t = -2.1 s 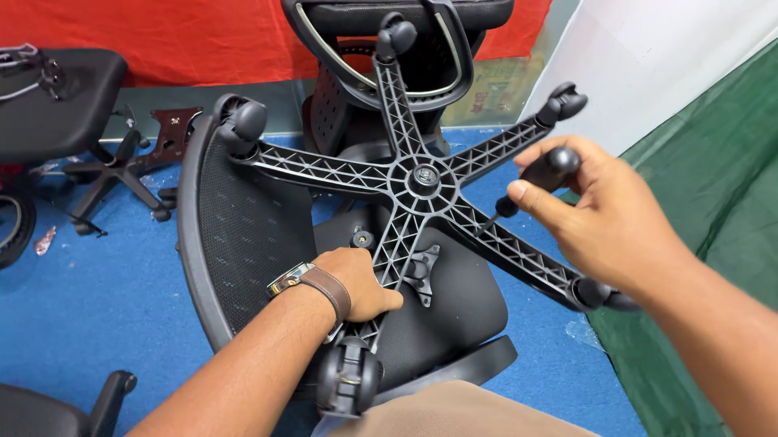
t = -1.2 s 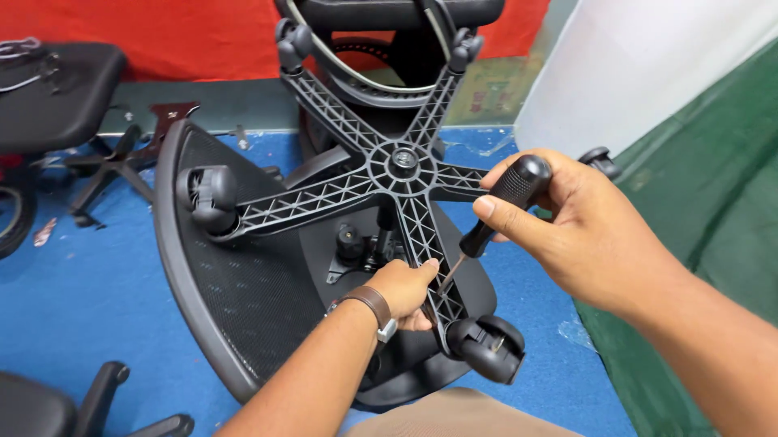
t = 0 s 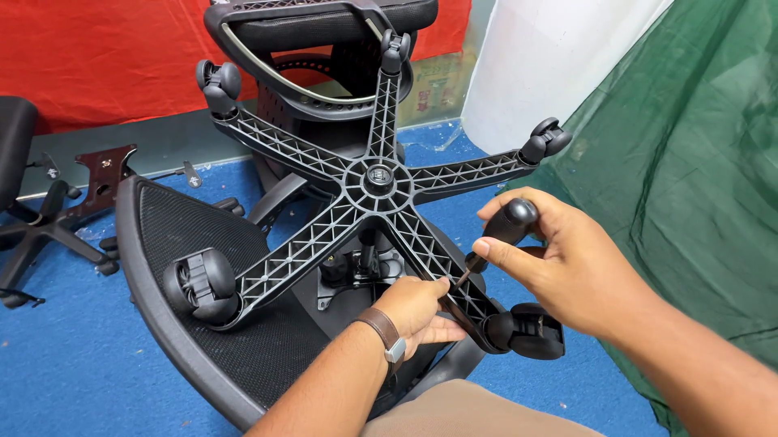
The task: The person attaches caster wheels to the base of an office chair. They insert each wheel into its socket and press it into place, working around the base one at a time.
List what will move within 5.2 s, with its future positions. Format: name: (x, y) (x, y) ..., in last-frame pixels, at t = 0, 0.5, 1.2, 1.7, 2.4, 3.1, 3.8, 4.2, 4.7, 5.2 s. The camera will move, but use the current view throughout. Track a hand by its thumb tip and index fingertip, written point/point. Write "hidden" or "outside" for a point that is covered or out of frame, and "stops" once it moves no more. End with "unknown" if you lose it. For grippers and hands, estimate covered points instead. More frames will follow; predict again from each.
black-handled screwdriver: (494, 240) (498, 230) (478, 231) (495, 228) (490, 221) (486, 230) (493, 221) (488, 224) (486, 228) (492, 234)
left hand: (449, 274)/(460, 292) (499, 261)/(505, 228) (503, 261)/(490, 244) (504, 260)/(488, 240) (495, 259)/(483, 239) (499, 264)/(484, 253) (486, 260)/(482, 240) (487, 258)/(479, 252) (498, 269)/(485, 261) (500, 275)/(482, 274)
right hand: (481, 248)/(488, 226) (494, 238)/(477, 199) (496, 241)/(509, 235) (487, 238)/(470, 206) (493, 217)/(504, 189) (491, 239)/(459, 204) (489, 226)/(490, 203) (480, 233)/(478, 201) (484, 240)/(475, 208) (502, 252)/(478, 213)

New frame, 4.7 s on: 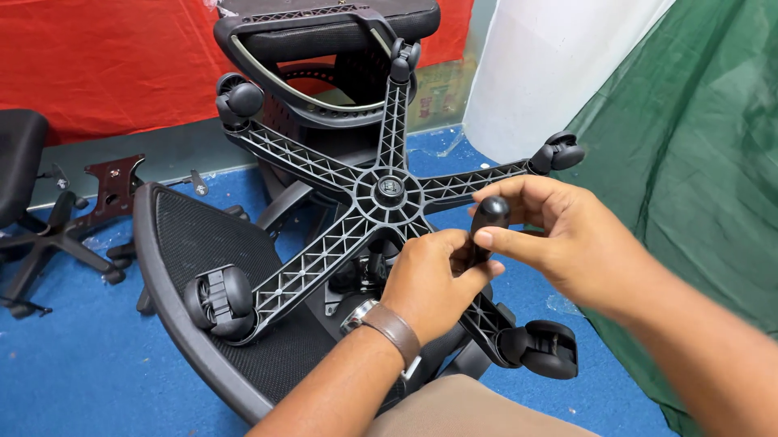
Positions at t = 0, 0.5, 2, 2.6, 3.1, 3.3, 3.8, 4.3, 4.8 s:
left hand: (500, 267)/(486, 260) (501, 273)/(484, 272) (500, 270)/(482, 263) (496, 273)/(486, 265) (496, 275)/(481, 268) (493, 271)/(479, 262) (488, 269)/(474, 260) (486, 269)/(471, 265) (481, 275)/(475, 268)
right hand: (484, 238)/(476, 208) (502, 250)/(478, 213) (488, 238)/(493, 211) (490, 248)/(479, 217) (485, 248)/(462, 210) (480, 250)/(479, 211) (477, 249)/(486, 212) (488, 248)/(465, 198) (472, 248)/(469, 206)

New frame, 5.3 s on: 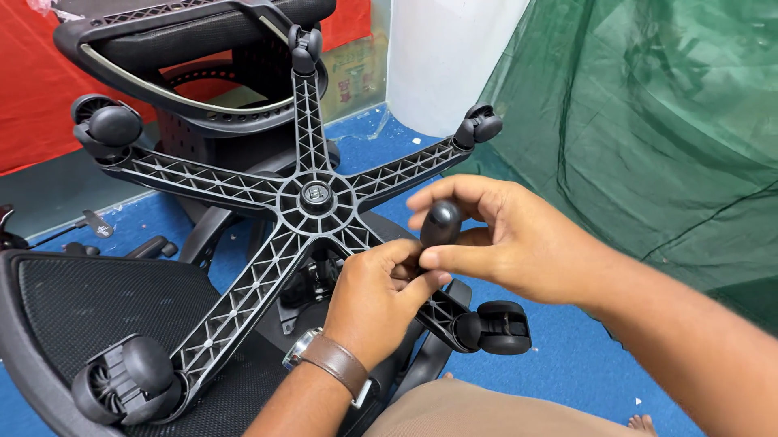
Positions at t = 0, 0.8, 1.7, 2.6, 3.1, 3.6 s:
black-handled screwdriver: (438, 231) (427, 235) (433, 234) (438, 243) (434, 237) (424, 246)
right hand: (431, 262)/(413, 215) (435, 256)/(420, 217) (431, 259)/(420, 222) (416, 271)/(417, 229) (430, 262)/(425, 226) (434, 271)/(411, 235)

